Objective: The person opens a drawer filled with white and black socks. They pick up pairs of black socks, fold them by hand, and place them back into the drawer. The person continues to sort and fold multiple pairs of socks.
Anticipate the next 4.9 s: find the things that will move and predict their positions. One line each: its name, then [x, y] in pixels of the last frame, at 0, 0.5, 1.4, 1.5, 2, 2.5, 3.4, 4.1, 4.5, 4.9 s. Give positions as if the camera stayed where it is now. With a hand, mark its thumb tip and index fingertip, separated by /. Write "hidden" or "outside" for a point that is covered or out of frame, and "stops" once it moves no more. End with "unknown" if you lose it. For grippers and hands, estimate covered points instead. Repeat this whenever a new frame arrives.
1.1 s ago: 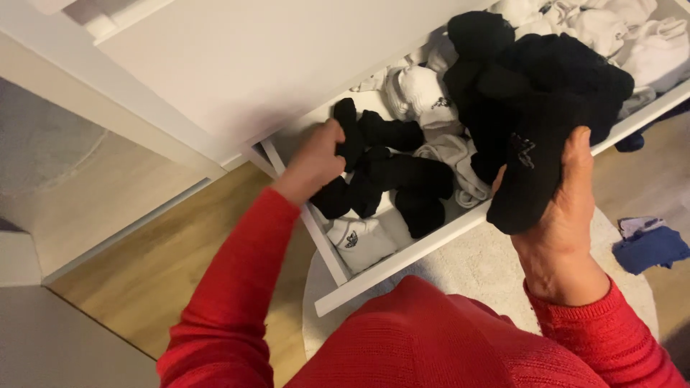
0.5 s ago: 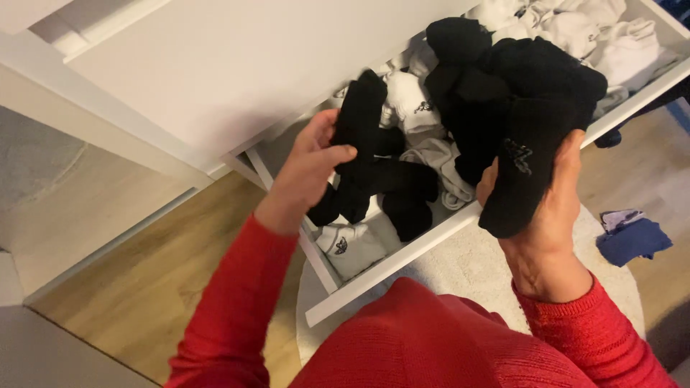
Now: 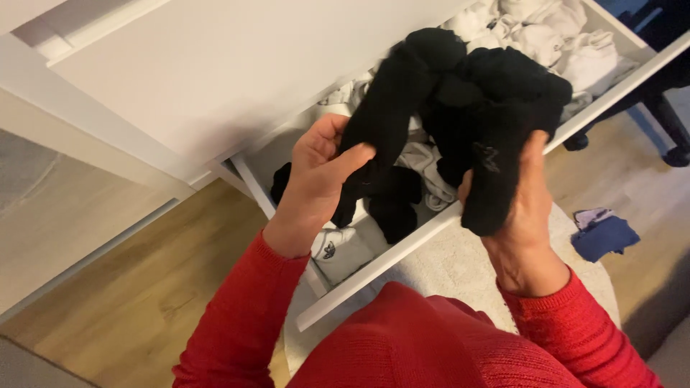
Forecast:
black sock pair with grey logo: [497, 170] [449, 156] [246, 283] [245, 283] [268, 259] [264, 247] [293, 173] [272, 164] [269, 169] [269, 169]
folded black sock pair: [383, 110] [264, 256] [241, 341] [242, 342] [259, 318] [257, 308] [232, 276] [264, 276] [281, 257] [308, 236]
folded black sock pair: [282, 183] [282, 183] [292, 201] [290, 199] [343, 171] [437, 161] hidden hidden hidden hidden
bulky black sock bundle: [438, 48] [438, 48] [438, 48] [438, 48] [438, 48] [438, 48] [438, 48] [438, 48] [438, 48] [432, 33]
left hand: [366, 147]/[366, 130] [315, 280]/[301, 249] [240, 343]/[264, 323] [241, 342]/[264, 321] [257, 319]/[282, 300] [249, 293]/[265, 278] [219, 257]/[248, 235] [245, 257]/[281, 255] [275, 238]/[298, 235] [320, 223]/[332, 224]
right hand: [546, 135]/[490, 123] [469, 158]/[450, 148] [296, 226]/[306, 170] [299, 229]/[304, 182] [331, 126]/[330, 189] [463, 95]/[445, 128] [286, 167]/[309, 160] [276, 179]/[289, 164] [407, 133]/[429, 128] [427, 54]/[445, 15]

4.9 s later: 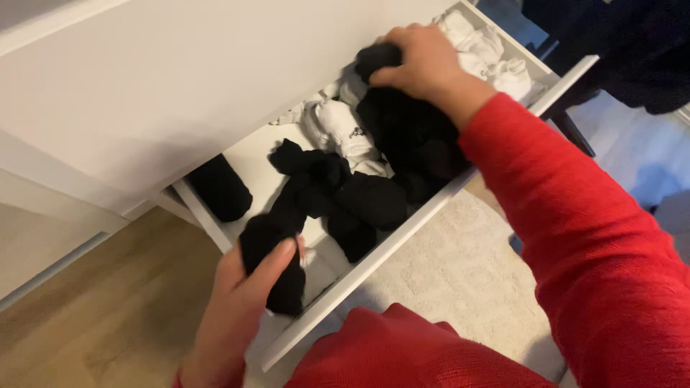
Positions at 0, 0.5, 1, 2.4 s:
folded black sock pair: [273, 262] [343, 212] hidden [313, 224]
bulky black sock bundle: [378, 61] [383, 76] [259, 175] [265, 170]
left hand: [285, 247]/[297, 247] [341, 187]/[329, 173] [363, 226]/[346, 195] [291, 220]/[289, 207]
right hand: [375, 80]/[389, 46] [432, 61]/[414, 64] [287, 188]/[281, 171] [261, 182]/[294, 150]

